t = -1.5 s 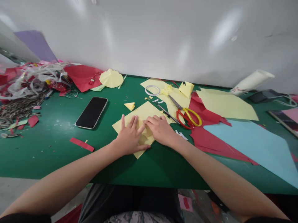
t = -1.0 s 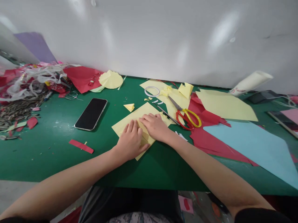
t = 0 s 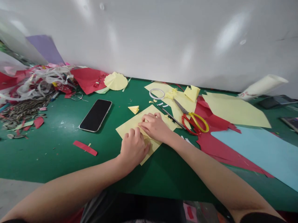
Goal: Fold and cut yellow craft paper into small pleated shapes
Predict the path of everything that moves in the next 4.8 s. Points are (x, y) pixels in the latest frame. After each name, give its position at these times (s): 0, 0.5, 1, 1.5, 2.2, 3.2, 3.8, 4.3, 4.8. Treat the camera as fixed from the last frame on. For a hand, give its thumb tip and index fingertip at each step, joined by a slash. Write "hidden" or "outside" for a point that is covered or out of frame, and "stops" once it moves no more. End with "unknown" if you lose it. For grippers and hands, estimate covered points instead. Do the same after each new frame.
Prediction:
folded yellow paper: (148, 137) (147, 135) (148, 133) (148, 134) (148, 134) (147, 134) (137, 133) stops
craft knife: (173, 118) (173, 118) (173, 118) (173, 118) (179, 114) (176, 132) stops
left hand: (149, 141)/(140, 134) (150, 142)/(141, 128) (150, 141)/(142, 130) (150, 140)/(142, 129) (143, 132)/(146, 131) (145, 130)/(144, 132) (126, 113)/(122, 102) (109, 112)/(99, 103) (114, 110)/(101, 98)
right hand: (142, 125)/(140, 128) (148, 127)/(143, 128) (162, 131)/(158, 133) (174, 126)/(170, 129) (181, 120)/(178, 119) (177, 135)/(176, 138) stops

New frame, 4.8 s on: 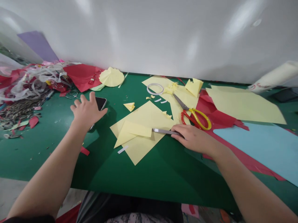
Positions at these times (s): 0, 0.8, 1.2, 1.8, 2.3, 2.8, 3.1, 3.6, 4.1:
folded yellow paper: (131, 131) (143, 130) (142, 130) (130, 132) (130, 132) (130, 132) (145, 132) (141, 132) (145, 135)
craft knife: (168, 132) (164, 133) (164, 134) (163, 134) (164, 134) (163, 134) (161, 134) (159, 133) (160, 138)
left hand: (108, 108)/(93, 95) (143, 134)/(147, 133) (139, 127)/(142, 123) (104, 107)/(91, 97) (105, 109)/(90, 91) (116, 110)/(109, 99) (145, 140)/(146, 128) (138, 128)/(142, 129) (140, 142)/(146, 135)
right hand: (172, 134)/(172, 136) (169, 136)/(162, 131) (169, 137)/(160, 131) (170, 137)/(159, 131) (170, 138)/(160, 131) (170, 138)/(160, 131) (169, 139)/(158, 132) (171, 140)/(158, 133) (171, 145)/(156, 138)

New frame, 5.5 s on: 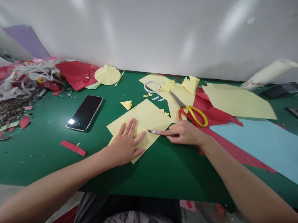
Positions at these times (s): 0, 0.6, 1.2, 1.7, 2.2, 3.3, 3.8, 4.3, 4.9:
craft knife: (160, 133) (160, 134) (162, 135) (158, 138) (159, 137) (155, 130) (152, 126) (149, 122) (156, 108)
right hand: (168, 135)/(157, 133) (168, 138)/(156, 134) (170, 139)/(158, 136) (168, 144)/(154, 140) (170, 142)/(157, 140) (164, 136)/(152, 131) (160, 131)/(150, 127) (157, 128)/(148, 123) (157, 118)/(156, 106)

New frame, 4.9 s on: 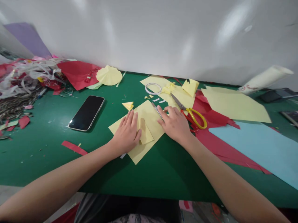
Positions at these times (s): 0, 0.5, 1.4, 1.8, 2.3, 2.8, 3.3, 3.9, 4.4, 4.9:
folded yellow paper: (143, 131) (142, 131) (143, 129) (146, 128) (146, 129) (146, 130) (150, 138) (148, 135) (149, 133) (151, 131)
craft knife: (157, 110) (165, 121) stops
yellow paper strip: hidden (152, 129) (169, 112) (163, 113) (167, 115) stops
large flat yellow paper sheet: (148, 121) (148, 121) (148, 121) (148, 121) (148, 121) (148, 121) (148, 121) (148, 121) (142, 145) (135, 126)
left hand: (140, 129)/(137, 114) (133, 130)/(136, 113) (136, 125)/(139, 119) (139, 121)/(136, 125) (134, 114)/(137, 121) (134, 125)/(139, 123) (144, 152)/(147, 136) (140, 136)/(139, 140) (144, 136)/(136, 142) (150, 149)/(152, 135)
right hand: (158, 120)/(158, 108) (154, 132)/(146, 124) (179, 113)/(185, 98) (165, 125)/(161, 116) (163, 127)/(162, 129) (160, 131)/(156, 133) (162, 130)/(154, 134) (160, 138)/(156, 139) (155, 134)/(160, 140) (156, 129)/(160, 135)

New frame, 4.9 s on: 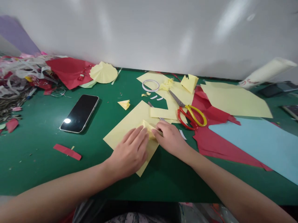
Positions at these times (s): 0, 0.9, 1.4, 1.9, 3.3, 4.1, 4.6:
folded yellow paper: (149, 131) (145, 128) (147, 129) (144, 134) (145, 126) (147, 122) (149, 123)
right hand: (154, 129)/(158, 135) (153, 126)/(154, 130) (153, 126)/(154, 130) (153, 124)/(153, 126) (145, 131)/(144, 124) (151, 128)/(147, 123) (151, 128)/(147, 121)

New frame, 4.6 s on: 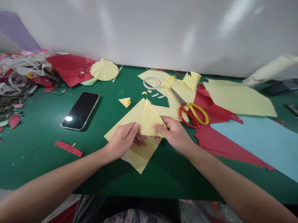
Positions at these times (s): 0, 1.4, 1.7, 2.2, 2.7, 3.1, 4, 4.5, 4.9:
folded yellow paper: (150, 121) (151, 124) (150, 125) (152, 132) (152, 132) (154, 125) (145, 118) (146, 119) (147, 119)
left hand: (143, 124)/(143, 138) (147, 133)/(148, 141) (147, 136)/(149, 143) (150, 142)/(150, 149) (149, 140)/(152, 147) (148, 131)/(145, 136) (144, 129)/(144, 131) (146, 131)/(149, 136) (146, 131)/(150, 135)
right hand: (153, 125)/(149, 119) (159, 120)/(153, 124) (156, 122)/(149, 123) (157, 128)/(152, 128) (158, 130)/(152, 126) (160, 123)/(154, 119) (155, 136)/(145, 134) (157, 135)/(146, 131) (157, 134)/(147, 130)

